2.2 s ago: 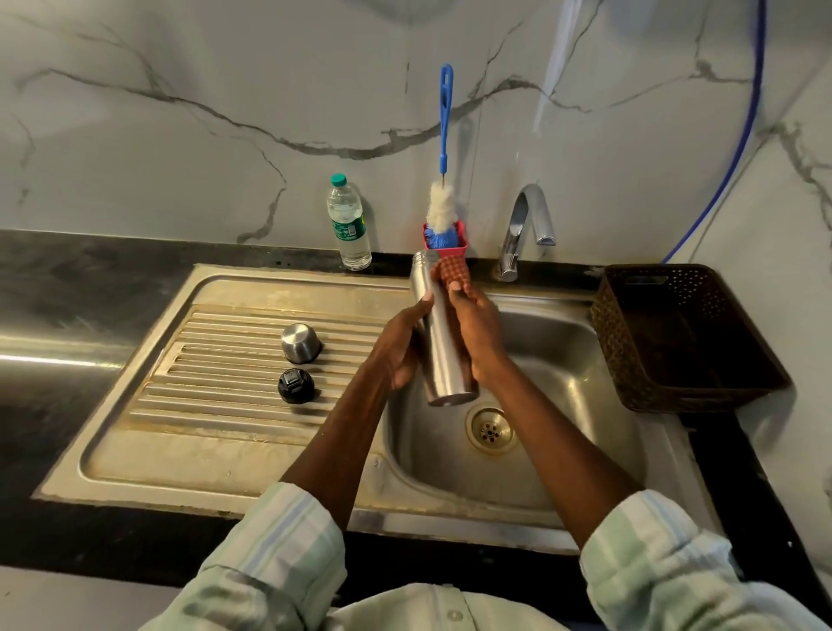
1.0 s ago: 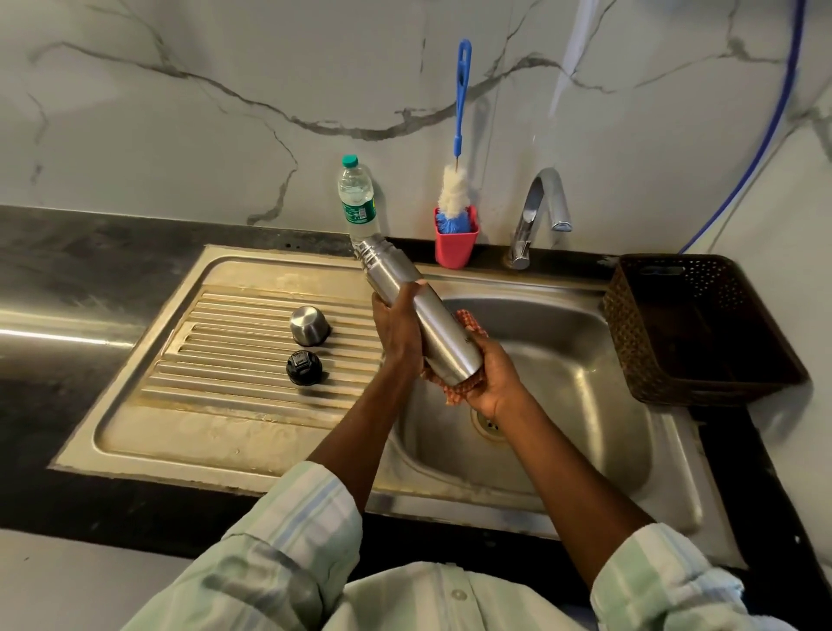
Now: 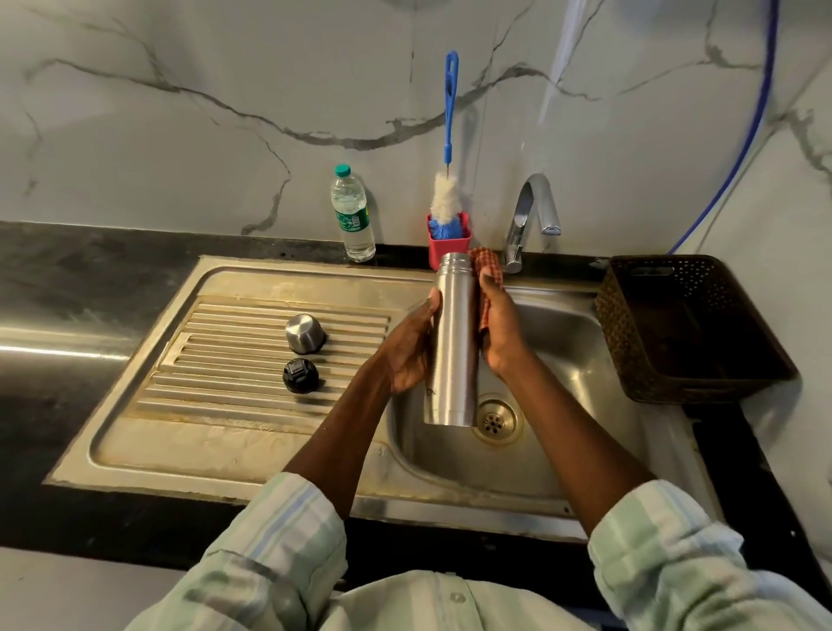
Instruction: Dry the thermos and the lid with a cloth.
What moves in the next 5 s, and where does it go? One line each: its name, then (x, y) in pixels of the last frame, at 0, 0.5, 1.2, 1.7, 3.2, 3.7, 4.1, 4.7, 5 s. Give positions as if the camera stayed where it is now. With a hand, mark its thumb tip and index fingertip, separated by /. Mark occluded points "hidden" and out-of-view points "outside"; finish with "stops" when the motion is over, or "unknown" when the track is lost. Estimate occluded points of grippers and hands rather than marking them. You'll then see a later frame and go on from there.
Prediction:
stainless steel thermos: (452, 341) (446, 340) (449, 337) (420, 313) (440, 389) (482, 364) (451, 331) (307, 336) (202, 322)
red checkered cloth: (485, 278) (474, 271) (470, 278) (460, 392) (443, 311) (530, 320) (525, 371) (405, 370) (345, 348)
left hand: (446, 296)/(457, 309) (460, 305)/(461, 313) (459, 309)/(455, 311) (423, 285)/(394, 288) (467, 365)/(469, 340) (511, 358)/(482, 315) (455, 301)/(420, 301) (319, 315)/(274, 309) (237, 306)/(181, 294)
right hand: (479, 274)/(466, 281) (469, 278)/(456, 282) (465, 273)/(451, 283) (462, 332)/(435, 344) (444, 326)/(446, 302) (518, 302)/(486, 308) (509, 352)/(490, 347) (408, 365)/(401, 354) (344, 343)/(340, 336)

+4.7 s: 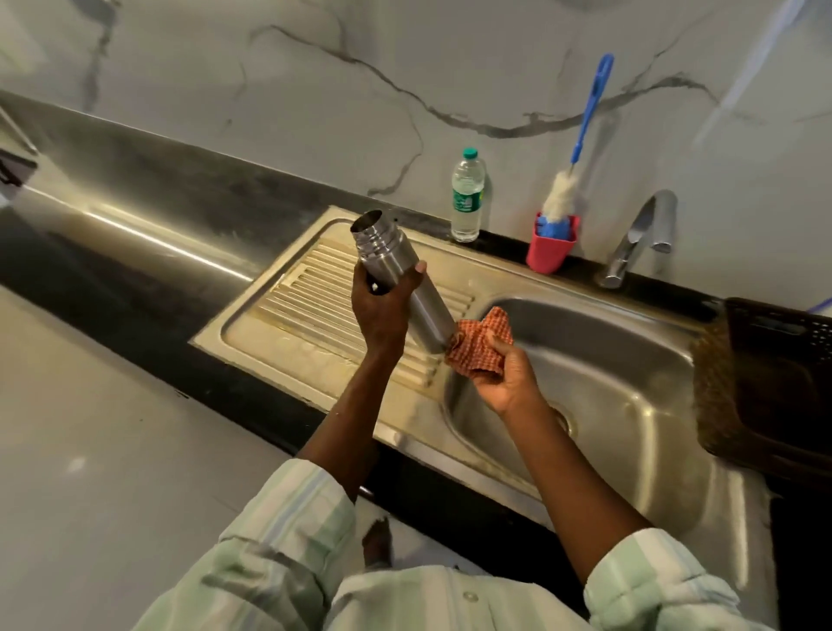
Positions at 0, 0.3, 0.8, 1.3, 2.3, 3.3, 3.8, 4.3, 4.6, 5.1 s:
stainless steel thermos: (407, 284) (330, 251) (325, 240) (329, 242) (333, 249) stops
red checkered cloth: (478, 343) (432, 309) (415, 284) (406, 288) (499, 328) (597, 355) (572, 346) (563, 340) (590, 349) (592, 345)
black thermos stopper: (386, 324) (386, 324) (386, 324) (386, 324) (427, 320) hidden hidden hidden (576, 365) (568, 357)
left hand: (422, 268)/(387, 255) (358, 246)/(320, 226) (347, 242)/(317, 218) (351, 247)/(317, 218) (444, 339)/(434, 315) (596, 382)/(606, 367) (569, 373)/(589, 362) (558, 368)/(575, 358) (577, 369)/(585, 359) (575, 368)/(564, 324)
right hand: (483, 340)/(478, 329) (432, 303)/(430, 297) (411, 282)/(421, 273) (406, 284)/(411, 277) (501, 323)/(510, 315) (593, 368)/(597, 351) (568, 356)/(576, 342) (554, 353)/(565, 336) (594, 335)/(567, 336) (591, 340)/(582, 334)

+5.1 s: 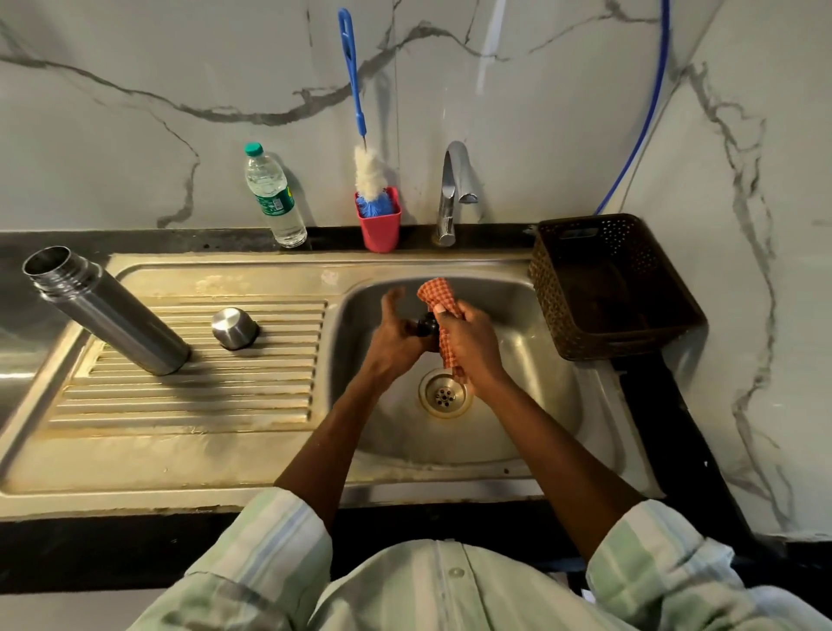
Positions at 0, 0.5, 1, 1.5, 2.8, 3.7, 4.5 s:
red checkered cloth: (442, 312) (445, 313) (454, 323) (454, 304) (459, 304) (452, 336) (433, 283)
black thermos stopper: (428, 330) (424, 318) (432, 325) (433, 314) (435, 320) (429, 327) (415, 300)
left hand: (437, 339)/(413, 300) (437, 332)/(424, 318) (437, 344)/(433, 317) (441, 325)/(443, 306) (445, 328)/(445, 313) (443, 328)/(435, 312) (412, 285)/(417, 283)
right hand: (439, 309)/(430, 305) (446, 309)/(437, 308) (451, 304)/(433, 311) (455, 301)/(448, 302) (460, 307)/(452, 310) (452, 313)/(437, 319) (433, 289)/(427, 278)

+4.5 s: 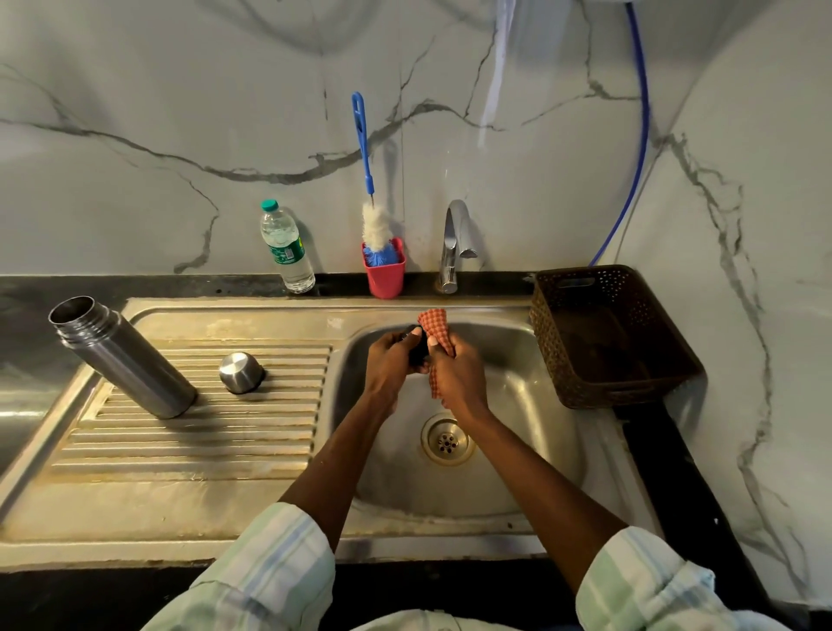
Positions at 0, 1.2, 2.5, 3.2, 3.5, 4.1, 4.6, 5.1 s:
red checkered cloth: (435, 332) (429, 338) (447, 347) (442, 350) (437, 374) (396, 409) (335, 458) (261, 437)
black thermos stopper: (417, 347) (410, 352) (429, 345) (423, 352) (413, 350) (340, 389) (242, 455) (179, 455)
left hand: (415, 333)/(419, 331) (426, 352)/(417, 334) (424, 346)/(427, 334) (429, 365)/(429, 348) (425, 357)/(412, 337) (359, 394)/(333, 374) (262, 454)/(237, 444) (202, 455)/(175, 451)
right hand: (435, 338)/(429, 327) (427, 348)/(431, 329) (448, 332)/(438, 333) (443, 347)/(433, 346) (436, 355)/(415, 354) (408, 392)/(383, 388) (339, 435)/(312, 432) (262, 417)/(233, 423)

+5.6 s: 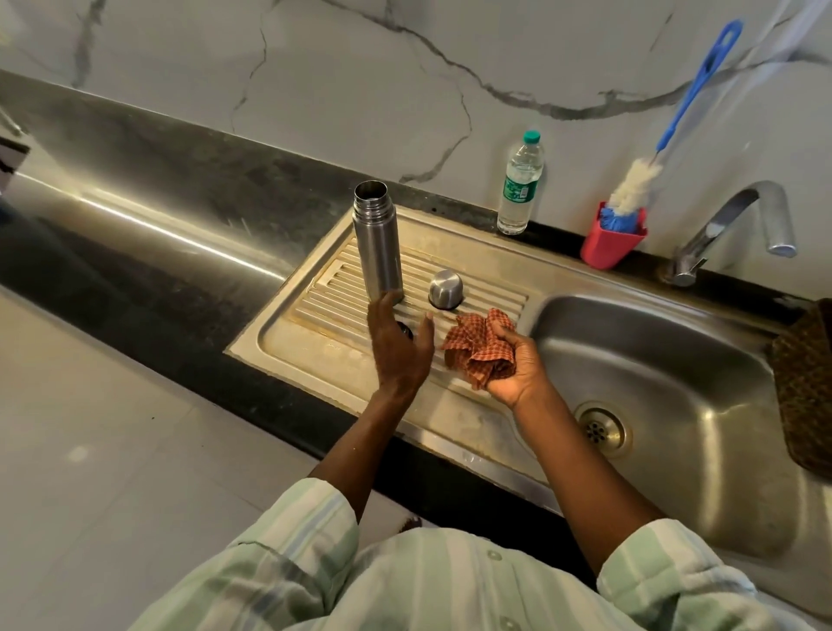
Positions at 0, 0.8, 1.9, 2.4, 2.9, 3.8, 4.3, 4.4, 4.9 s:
red checkered cloth: (478, 346) (553, 336) (697, 366) (684, 338) (694, 331) (692, 334) (716, 324) (708, 327) (721, 319)
steel thermos cup lid: (445, 289) (475, 286) hidden hidden hidden hidden (686, 357) (682, 356) (690, 348)
left hand: (429, 315)/(400, 294) (492, 296)/(468, 278) (675, 368)/(701, 374) (663, 364)/(690, 376) (660, 355)/(681, 360) (673, 343)/(696, 351) (681, 339)/(701, 344) (683, 343)/(706, 352) (686, 335)/(707, 348)
right hand: (487, 329)/(470, 325) (573, 322)/(551, 311) (684, 386)/(697, 351) (678, 349)/(670, 345) (688, 340)/(674, 342) (685, 341)/(677, 337) (706, 328)/(697, 338) (696, 333)/(685, 336) (708, 325)/(693, 327)

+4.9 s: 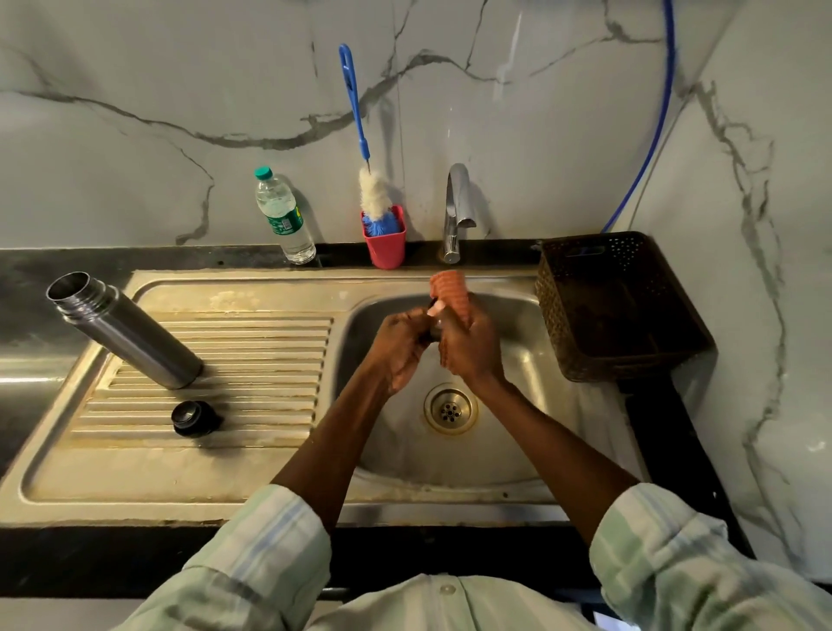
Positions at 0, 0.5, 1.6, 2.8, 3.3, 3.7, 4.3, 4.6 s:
red checkered cloth: (451, 294) (457, 293) (461, 326) (478, 335) (458, 333) (444, 304) (462, 294) (465, 337)
steel thermos cup lid: (435, 328) (441, 327) (442, 317) (459, 311) (445, 301) (433, 330) (445, 324) (443, 313)
left hand: (433, 316)/(448, 323) (438, 314)/(456, 319) (435, 312)/(449, 311) (459, 326)/(470, 332) (442, 307)/(454, 312) (429, 307)/(449, 308) (444, 318)/(456, 313) (439, 338)/(449, 330)
right hand: (441, 303)/(438, 307) (448, 302)/(446, 305) (451, 290)/(438, 299) (463, 288)/(454, 292) (455, 279)/(443, 299) (432, 310)/(439, 304) (453, 298)/(455, 301) (456, 296)/(440, 306)

